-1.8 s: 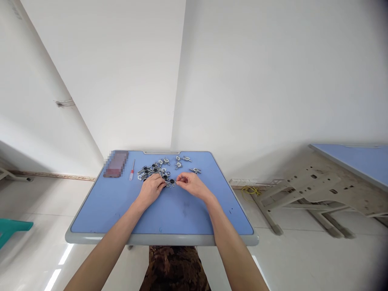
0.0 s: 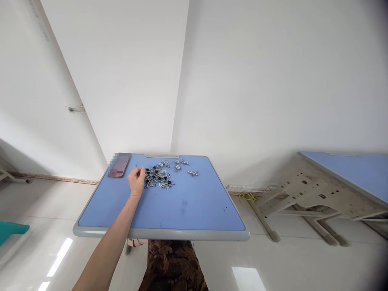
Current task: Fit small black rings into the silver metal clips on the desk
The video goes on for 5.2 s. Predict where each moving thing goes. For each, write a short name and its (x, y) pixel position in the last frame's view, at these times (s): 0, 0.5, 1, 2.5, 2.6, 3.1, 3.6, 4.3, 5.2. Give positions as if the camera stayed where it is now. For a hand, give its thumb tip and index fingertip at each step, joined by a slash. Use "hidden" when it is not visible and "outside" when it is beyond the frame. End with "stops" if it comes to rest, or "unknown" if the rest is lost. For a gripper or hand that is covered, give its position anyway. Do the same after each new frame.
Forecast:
silver metal clip: (193, 173) (193, 173) (193, 173) (184, 189) (178, 193) (170, 196) stops
small red-handled screwdriver: hidden hidden hidden hidden hidden (189, 181) (189, 181) (182, 179) (177, 183)
left hand: (143, 169)/(143, 175) (144, 169)/(144, 176) (150, 172)/(149, 179) (170, 187)/(172, 187) (174, 193)/(173, 190) (173, 201)/(169, 196) (176, 202)/(171, 194) (173, 199)/(170, 195) (171, 196)/(169, 194)

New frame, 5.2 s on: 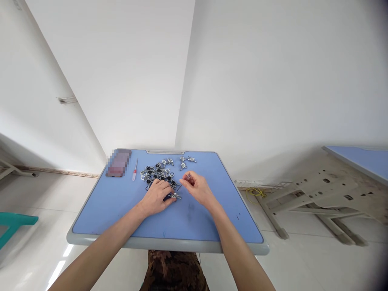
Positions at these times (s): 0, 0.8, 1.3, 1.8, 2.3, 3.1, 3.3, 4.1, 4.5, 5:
right hand: (180, 178)/(184, 182) (179, 186)/(178, 192) (179, 186)/(178, 192) (179, 189)/(176, 189) (177, 186)/(169, 180) stops

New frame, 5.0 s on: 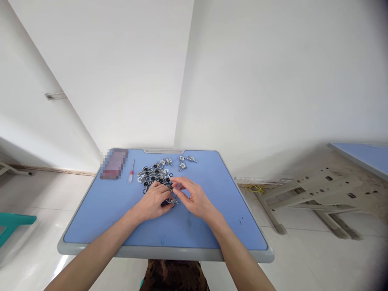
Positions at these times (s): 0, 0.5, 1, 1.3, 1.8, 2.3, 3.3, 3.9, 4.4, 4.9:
right hand: (177, 189)/(169, 181) (179, 188)/(172, 177) (180, 187)/(175, 177) (175, 191)/(170, 187) (173, 192)/(169, 190) (173, 191)/(168, 190) (175, 191)/(168, 187) (174, 191)/(166, 183) stops

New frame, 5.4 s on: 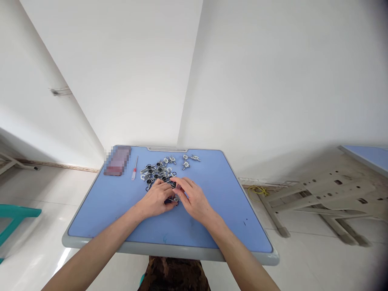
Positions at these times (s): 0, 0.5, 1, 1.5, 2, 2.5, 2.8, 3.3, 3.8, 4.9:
small red-handled screwdriver: (178, 188) (185, 192) (186, 194) hidden hidden hidden hidden hidden hidden hidden
left hand: (174, 200)/(173, 200) (177, 202)/(174, 198) (173, 196)/(171, 198) (174, 199)/(172, 201) (173, 195)/(171, 198) (172, 195)/(171, 198) (172, 194)/(171, 198) (171, 192)/(171, 196) (171, 191)/(171, 195) (164, 196)/(172, 194)
right hand: (177, 188)/(169, 180) (188, 181)/(183, 171) (183, 196)/(182, 198) (182, 196)/(180, 199) (181, 196)/(181, 201) (182, 191)/(180, 194) (180, 190)/(178, 193) (174, 197)/(178, 200) (175, 195)/(179, 201) (178, 199)/(175, 197)

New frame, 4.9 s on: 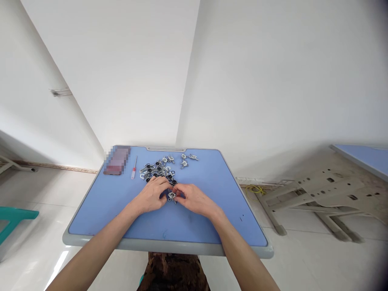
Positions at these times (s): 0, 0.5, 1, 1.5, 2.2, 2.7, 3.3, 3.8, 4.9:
small red-handled screwdriver: hidden hidden (185, 200) (185, 190) hidden hidden hidden hidden (182, 191)
left hand: (163, 194)/(171, 192) (171, 197)/(171, 196) (172, 199)/(170, 196) (169, 199)/(170, 195) stops
right hand: (177, 197)/(174, 196) (178, 196)/(176, 198) (182, 205)/(182, 207) (181, 192)/(182, 195) (175, 199)/(176, 201) (177, 197)/(178, 200) (178, 196)/(179, 201) (177, 196)/(179, 200) (176, 195)/(176, 197)

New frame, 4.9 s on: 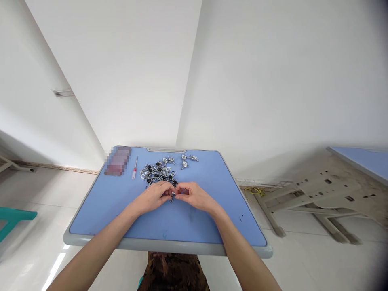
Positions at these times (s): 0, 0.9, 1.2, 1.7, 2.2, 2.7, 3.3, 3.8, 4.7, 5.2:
silver metal clip: (172, 196) (169, 196) (169, 196) (169, 196) (169, 196) (166, 194) (164, 191) (166, 190) hidden hidden
left hand: (170, 196)/(173, 195) (167, 183)/(169, 183) (164, 185)/(167, 185) (163, 186)/(167, 189) (169, 196)/(168, 194) (168, 197)/(168, 193) (167, 195)/(167, 190) (172, 196)/(172, 180) (172, 192)/(174, 175) (170, 186)/(172, 171)
right hand: (177, 196)/(177, 198) (180, 189)/(178, 191) (177, 194)/(177, 196) (177, 197)/(177, 198) (177, 195)/(174, 196) (185, 189)/(184, 191) (179, 193)/(177, 194) (179, 190)/(179, 185) (173, 185)/(172, 182) (171, 181)/(167, 175)

